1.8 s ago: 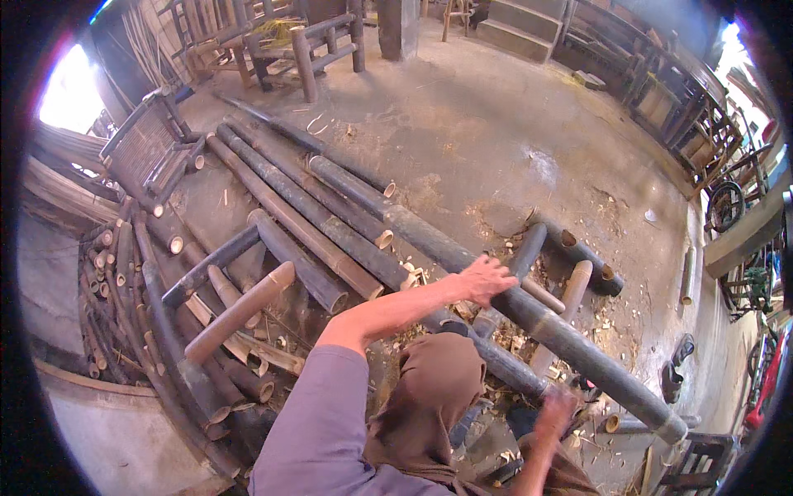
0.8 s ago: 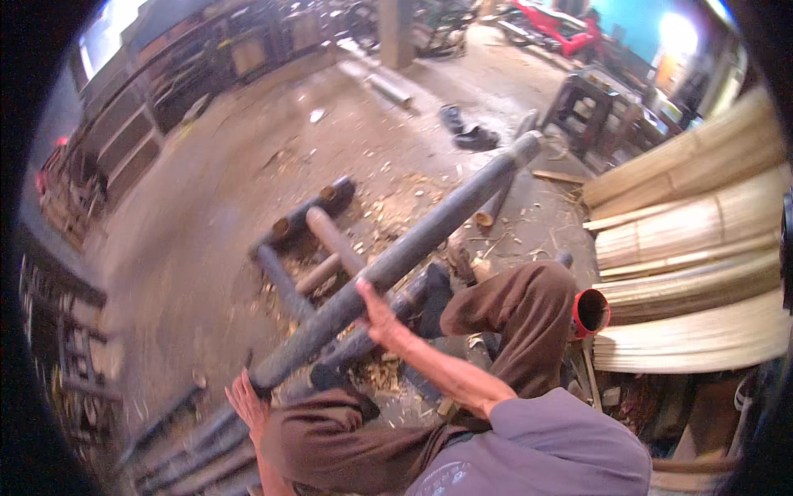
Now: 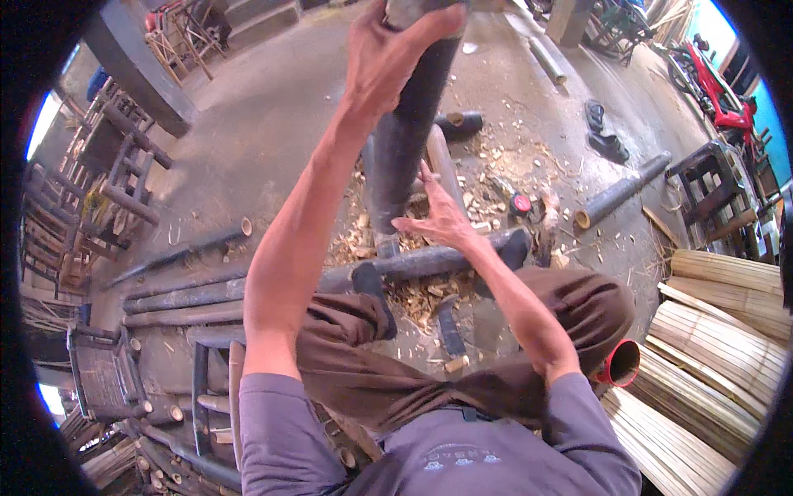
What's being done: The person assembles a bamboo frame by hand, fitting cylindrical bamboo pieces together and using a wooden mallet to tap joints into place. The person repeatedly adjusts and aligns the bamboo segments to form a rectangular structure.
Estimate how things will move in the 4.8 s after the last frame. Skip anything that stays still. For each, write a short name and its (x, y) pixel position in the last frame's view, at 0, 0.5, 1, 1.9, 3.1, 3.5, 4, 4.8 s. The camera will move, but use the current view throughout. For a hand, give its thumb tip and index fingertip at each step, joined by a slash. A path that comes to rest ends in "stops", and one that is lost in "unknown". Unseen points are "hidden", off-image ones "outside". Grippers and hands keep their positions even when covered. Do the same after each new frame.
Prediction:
long dark bamboo pole: (424, 31) (429, 111) (433, 120) (426, 158) (413, 128) (380, 119) (301, 165) (257, 254)
left hand: (461, 14)/(432, 2) (446, 113)/(413, 95) (440, 120)/(401, 95) (433, 121)/(392, 98) (449, 128)/(408, 107) (430, 142)/(385, 109) (311, 170)/(298, 163) (303, 249)/(315, 240)
right hand: (399, 217)/(424, 164) (421, 248)/(432, 214) (423, 271)/(432, 242) (423, 272)/(435, 240) (443, 302)/(448, 299) (429, 288)/(450, 254) (456, 261)/(453, 223) (466, 243)/(454, 204)

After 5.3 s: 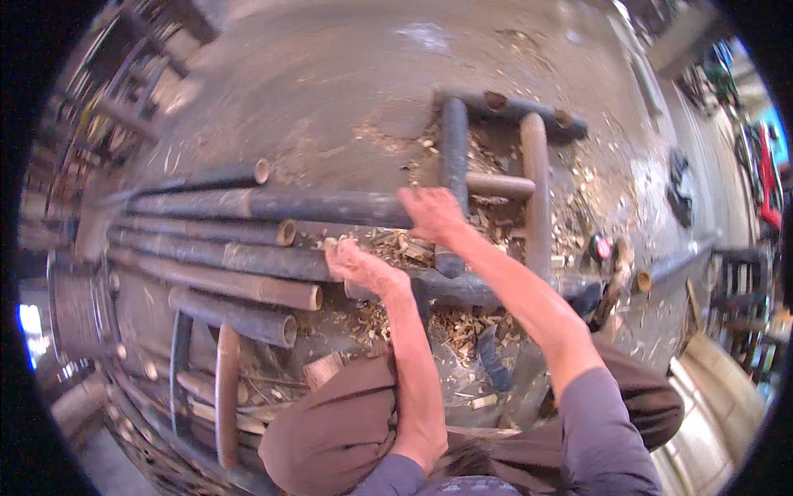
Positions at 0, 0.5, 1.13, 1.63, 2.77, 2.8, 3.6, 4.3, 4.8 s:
chisel knife with black-wrapped handle: (492, 360) (492, 360) (490, 369) (568, 333) (558, 302) (561, 303) (545, 296) (524, 210) (443, 285)
curved wooden mallet: (616, 280) (616, 280) (610, 282) (654, 285) (711, 420) (696, 415) (689, 350) (661, 271) (583, 247)
left hand: (343, 245)/(330, 245) (383, 230)/(373, 222) (479, 377)/(501, 362) (560, 348)/(569, 320) (561, 314)/(562, 292) (562, 314)/(563, 293) (541, 310)/(545, 289) (546, 215)/(531, 194) (460, 284)/(450, 274)
right hand: (411, 233)/(407, 194) (471, 238)/(468, 220) (593, 295)/(611, 298) (651, 293)/(642, 292) (683, 391)/(677, 385) (676, 383)/(672, 379) (640, 353)/(655, 352) (638, 309)/(680, 287) (574, 315)/(633, 262)

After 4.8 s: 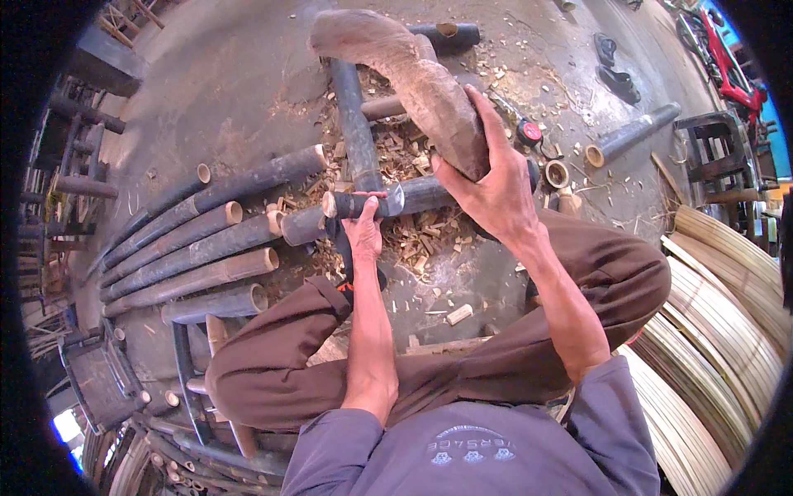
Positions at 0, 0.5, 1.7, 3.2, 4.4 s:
chisel knife with black-wrapped handle: (359, 205) (361, 203) (370, 212) (404, 197) (489, 186)
curved wooden mallet: (428, 99) (423, 113) (298, 190) (457, 134) (634, 206)
left hand: (376, 199)/(366, 194) (377, 198)/(365, 194) (393, 208)/(367, 193) (424, 197)/(407, 185) (495, 198)/(485, 177)
right hand: (442, 161)/(477, 86) (438, 171)/(466, 103) (331, 210)/(301, 168) (495, 194)/(504, 134) (601, 217)/(626, 214)

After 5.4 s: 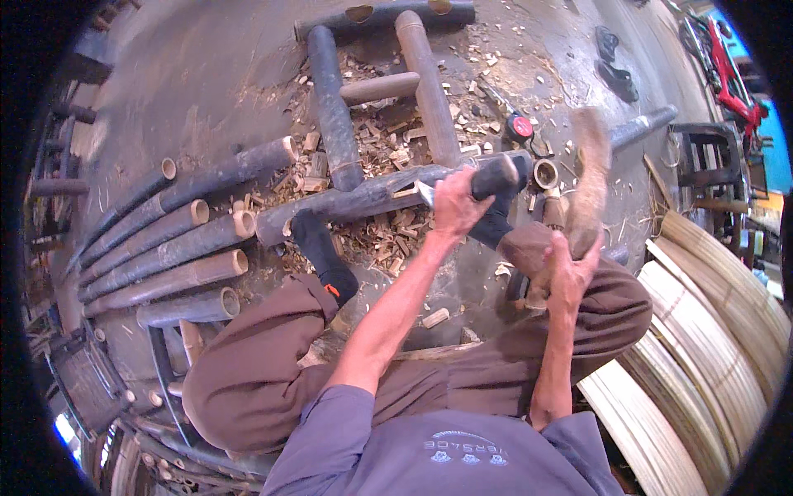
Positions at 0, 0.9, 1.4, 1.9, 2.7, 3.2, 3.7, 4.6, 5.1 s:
chisel knife with black-wrapped handle: (477, 185) (464, 173) (457, 178) (322, 191) (329, 200) (438, 191) (461, 180) (348, 189) (345, 200)
curved wooden mallet: (587, 205) (509, 182) (522, 191) (472, 165) (266, 113) (496, 116) (591, 200) (387, 114) (282, 131)
left hand: (490, 197)/(476, 175) (481, 178)/(467, 163) (468, 187)/(455, 174) (345, 187)/(332, 177) (359, 196)/(345, 184) (466, 196)/(454, 181) (482, 187)/(461, 169) (367, 184)/(361, 179) (371, 186)/(356, 174)
right hand: (558, 234)/(594, 221) (511, 213)/(550, 190) (509, 223)/(525, 204) (470, 222)/(504, 179) (306, 186)/(326, 76) (504, 189)/(542, 125) (569, 247)/(601, 223) (404, 181)/(435, 97) (322, 179)/(315, 109)

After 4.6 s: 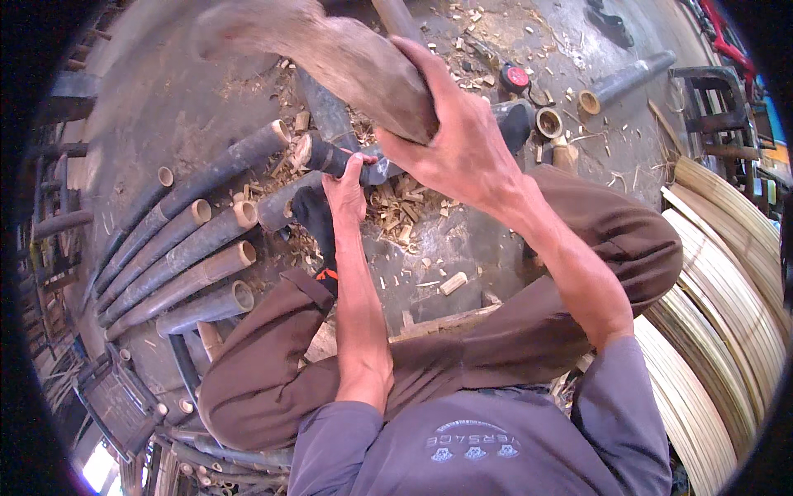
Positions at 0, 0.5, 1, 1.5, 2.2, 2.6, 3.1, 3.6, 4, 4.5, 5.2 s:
chisel knife with black-wrapped handle: (341, 162) (340, 175) (352, 178) (500, 137) (460, 143) (400, 103) (348, 179) (385, 158) (469, 158) (459, 145) (455, 139)
curved wooden mallet: (353, 68) (254, 112) (323, 152) (614, 72) (535, 132) (524, 131) (231, 96) (373, 110) (591, 145) (622, 149) (594, 146)
left hand: (359, 154)/(352, 150) (364, 156)/(347, 146) (365, 158)/(351, 151) (518, 147)/(497, 122) (473, 154)/(454, 138) (427, 106)/(409, 96) (368, 168)/(352, 163) (416, 152)/(404, 145) (484, 177)/(473, 150) (470, 159)/(461, 131) (461, 153)/(450, 135)
right hand: (385, 135)/(402, 41) (304, 152)/(283, 83) (357, 165)/(333, 132) (597, 122)/(632, 93) (521, 169)/(544, 149) (509, 178)/(535, 147) (301, 155)/(284, 69) (424, 151)/(413, 88) (576, 187)/(606, 164) (572, 185)/(592, 177) (530, 170)/(545, 163)

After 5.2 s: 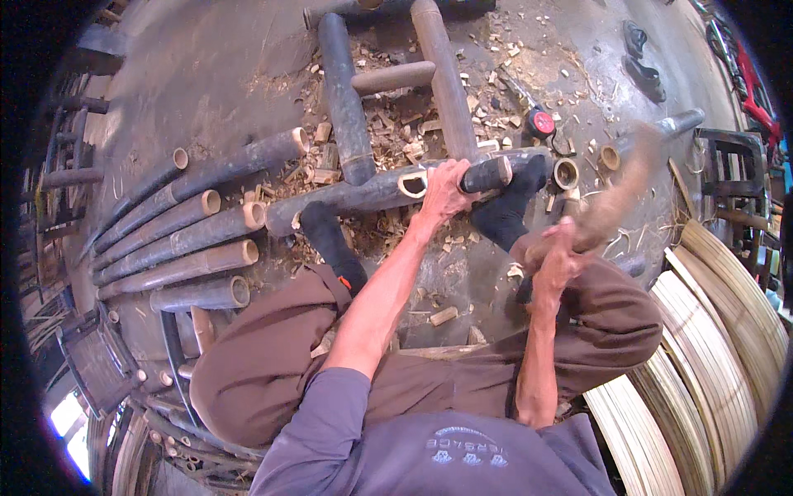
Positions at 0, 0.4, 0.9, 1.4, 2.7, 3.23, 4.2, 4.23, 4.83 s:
chisel knife with black-wrapped handle: (471, 180) (406, 136) (351, 203) (354, 195) (482, 195) (456, 175) (492, 207) (490, 207) (435, 227)
curved wooden mallet: (605, 213) (542, 203) (305, 287) (258, 314) (525, 198) (524, 199) (573, 189) stops
left hand: (474, 195)/(466, 175) (444, 145)/(434, 134) (374, 197)/(364, 183) (376, 192)/(367, 179) (503, 216)/(489, 183) (471, 186)/(461, 163) (432, 144)/(409, 121) (431, 152)/(412, 140) (461, 215)/(432, 224)
right hand: (537, 228)/(554, 220) (504, 238)/(531, 224) (335, 337)/(344, 279) (306, 370)/(306, 291) (511, 263)/(528, 234) (527, 217)/(517, 226) (483, 207)/(480, 192) (474, 208)/(480, 188) (421, 224)/(429, 216)

